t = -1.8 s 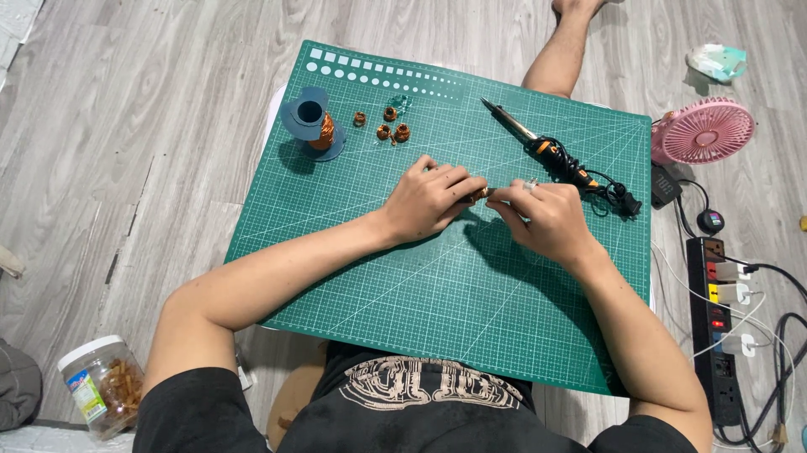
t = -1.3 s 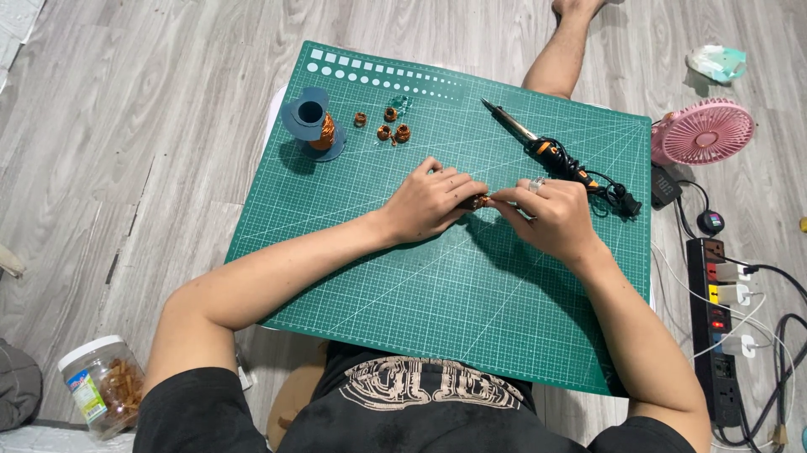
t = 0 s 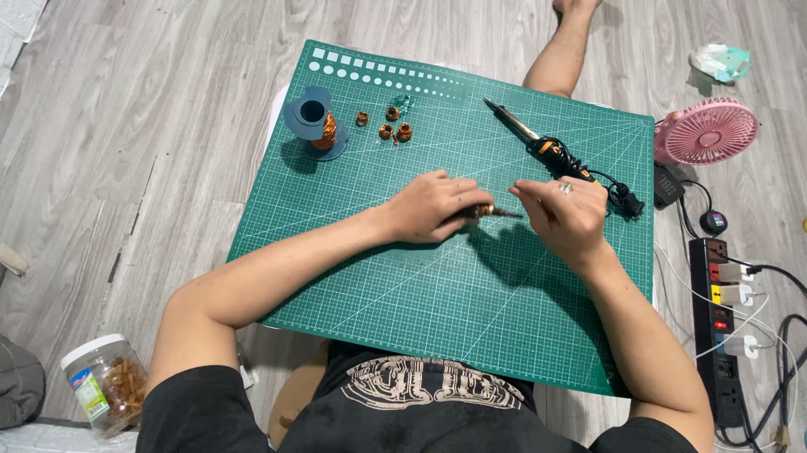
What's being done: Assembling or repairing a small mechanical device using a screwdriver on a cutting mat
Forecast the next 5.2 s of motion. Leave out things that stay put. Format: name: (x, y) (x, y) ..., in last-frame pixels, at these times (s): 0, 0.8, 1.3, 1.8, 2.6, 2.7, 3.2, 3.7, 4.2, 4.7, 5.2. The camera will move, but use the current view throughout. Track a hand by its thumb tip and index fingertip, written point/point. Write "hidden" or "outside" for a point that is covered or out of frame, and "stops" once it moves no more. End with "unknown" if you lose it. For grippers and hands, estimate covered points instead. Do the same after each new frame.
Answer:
brown and gold screwdriver: (477, 210) (460, 167) (473, 197) (455, 163) (457, 164) (455, 160) (463, 185) (468, 199) (471, 205) (459, 173) (468, 214)
left hand: (473, 218)/(491, 203) (469, 181)/(479, 154) (472, 199)/(485, 186) (465, 178)/(479, 152) (465, 178)/(478, 152) (464, 175)/(475, 148) (472, 198)/(488, 176) (474, 211)/(490, 191) (471, 216)/(491, 201) (470, 191)/(483, 164) (470, 231)/(485, 213)
right hand: (523, 179)/(514, 178) (507, 185)/(488, 177) (512, 190)/(492, 184) (517, 198)/(491, 195) (507, 210)/(479, 203) (514, 208)/(485, 204) (519, 201)/(503, 176) (509, 210)/(497, 194) (512, 194)/(512, 184) (512, 190)/(508, 195) (532, 163)/(524, 161)

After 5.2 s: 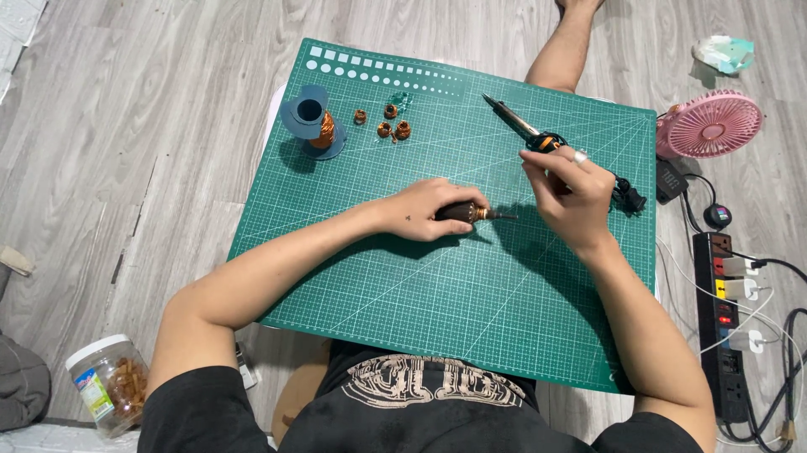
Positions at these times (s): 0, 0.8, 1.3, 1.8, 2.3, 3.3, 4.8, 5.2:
brown and gold screwdriver: (465, 211) (469, 225) (470, 220) (465, 194) (473, 220) (472, 206) stops
left hand: (468, 228)/(483, 210) (471, 239)/(488, 220) (477, 227)/(496, 208) (471, 203)/(485, 181) (477, 228)/(497, 207) (475, 213)/(489, 199) (476, 205)/(485, 191) (476, 214)/(488, 196)
right hand: (528, 158)/(521, 157) (519, 164)/(512, 166) (505, 180)/(499, 176) (495, 202)/(488, 197) (500, 198)/(498, 196) (501, 197)/(493, 203) (494, 202)/(492, 203) (497, 197)/(500, 198)

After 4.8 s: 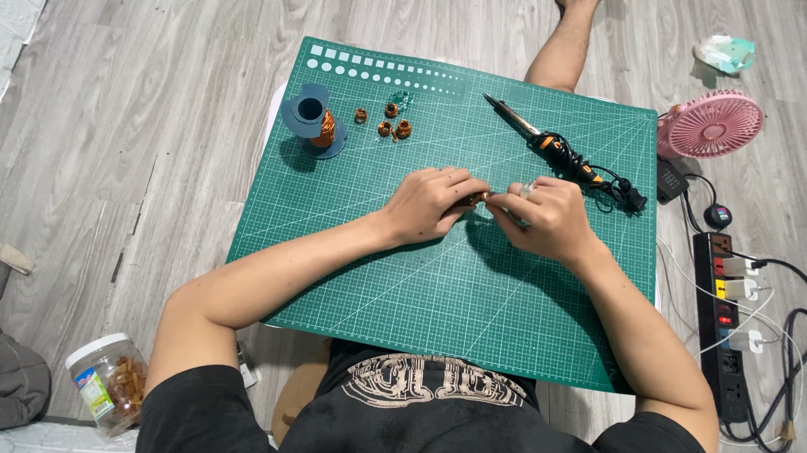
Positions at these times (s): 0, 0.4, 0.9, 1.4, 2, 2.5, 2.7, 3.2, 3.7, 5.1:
brown and gold screwdriver: (470, 200) (474, 205) (473, 207) (474, 210) (477, 215) (477, 216) (477, 216) (476, 205) (468, 190) (464, 210)
left hand: (476, 204)/(486, 190) (476, 213)/(489, 196) (475, 216)/(488, 195) (477, 217)/(494, 192) (478, 219)/(501, 200) (477, 219)/(499, 205) (476, 218)/(497, 206) (481, 211)/(493, 190) (477, 198)/(486, 174) (476, 212)/(476, 199)
right hand: (495, 201)/(493, 202) (498, 197)/(501, 198) (499, 196)/(501, 195) (500, 195)/(500, 192) (502, 194)/(505, 190) (500, 194)/(504, 191) (501, 195)/(503, 192) (502, 191)/(502, 190) (493, 198)/(490, 195) (500, 198)/(487, 193)

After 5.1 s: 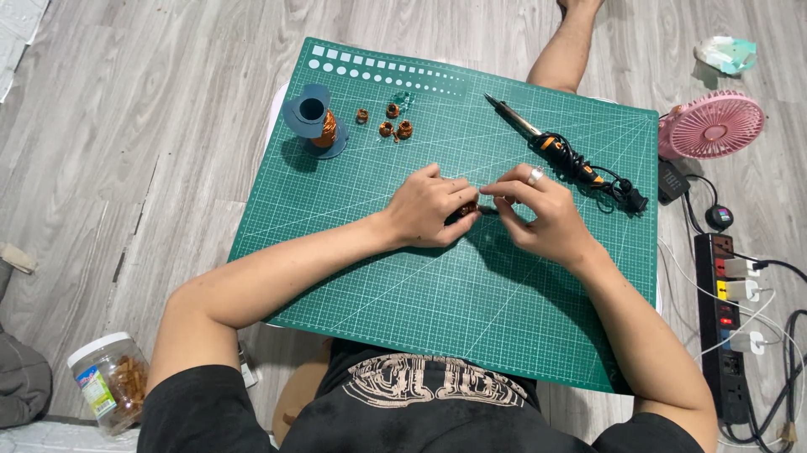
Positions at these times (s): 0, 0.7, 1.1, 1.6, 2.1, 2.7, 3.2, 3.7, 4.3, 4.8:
brown and gold screwdriver: (464, 210) (464, 216) (467, 226) (473, 210) (459, 175) (472, 203) (477, 207) (454, 163) (458, 185) (462, 204)
left hand: (475, 212)/(476, 199) (458, 227)/(486, 192) (460, 233)/(492, 209) (482, 220)/(498, 199) (475, 185)/(476, 158) (481, 211)/(492, 191) (487, 209)/(500, 195) (465, 170)/(467, 149) (473, 188)/(475, 177) (479, 209)/(481, 201)
right hand: (500, 198)/(487, 193) (495, 199)/(487, 204) (503, 193)/(502, 195) (511, 187)/(510, 186) (499, 194)/(494, 191) (500, 195)/(496, 197) (505, 190)/(506, 186) (474, 209)/(466, 203) (491, 194)/(488, 191) (496, 198)/(498, 185)

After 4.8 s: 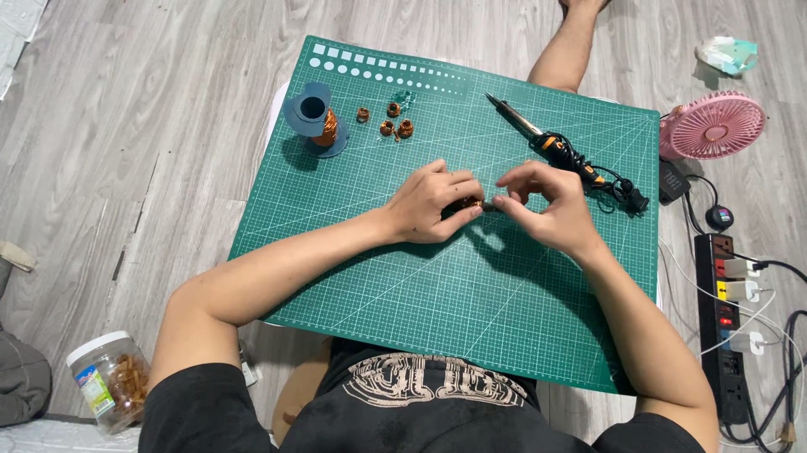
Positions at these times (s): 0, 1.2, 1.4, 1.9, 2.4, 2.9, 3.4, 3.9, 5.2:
brown and gold screwdriver: (464, 204) (460, 209) (461, 209) (462, 205) (473, 201) (474, 199) (481, 199) (480, 200) (453, 153)
left hand: (480, 209)/(483, 201) (471, 223)/(479, 212) (469, 226)/(479, 209) (469, 220)/(487, 195) (488, 217)/(501, 186) (490, 212)/(496, 177) (487, 216)/(500, 176) (488, 219)/(501, 180) (468, 168)/(455, 129)
right hand: (498, 197)/(500, 185) (491, 206)/(494, 196) (492, 206)/(496, 196) (491, 203)/(498, 195) (503, 192)/(506, 176) (501, 194)/(497, 187) (504, 193)/(503, 190) (506, 192)/(501, 189) (497, 190)/(485, 194)

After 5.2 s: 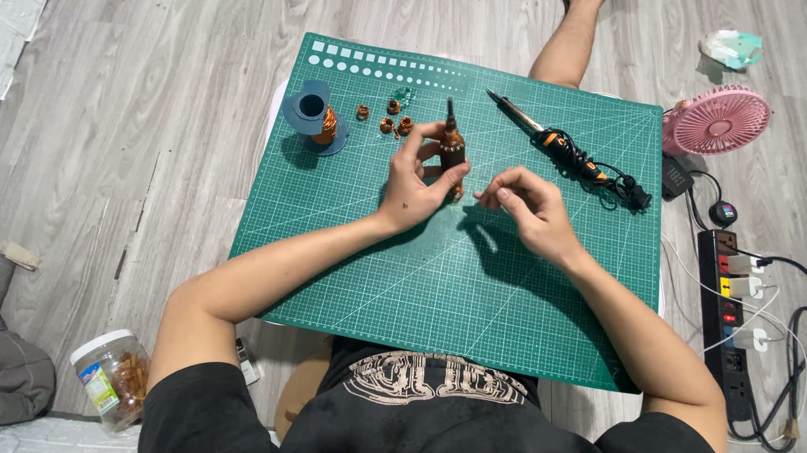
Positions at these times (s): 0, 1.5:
left hand: (468, 166)/(454, 127) (456, 148)/(441, 116)
right hand: (498, 188)/(486, 192) (608, 205)/(596, 133)

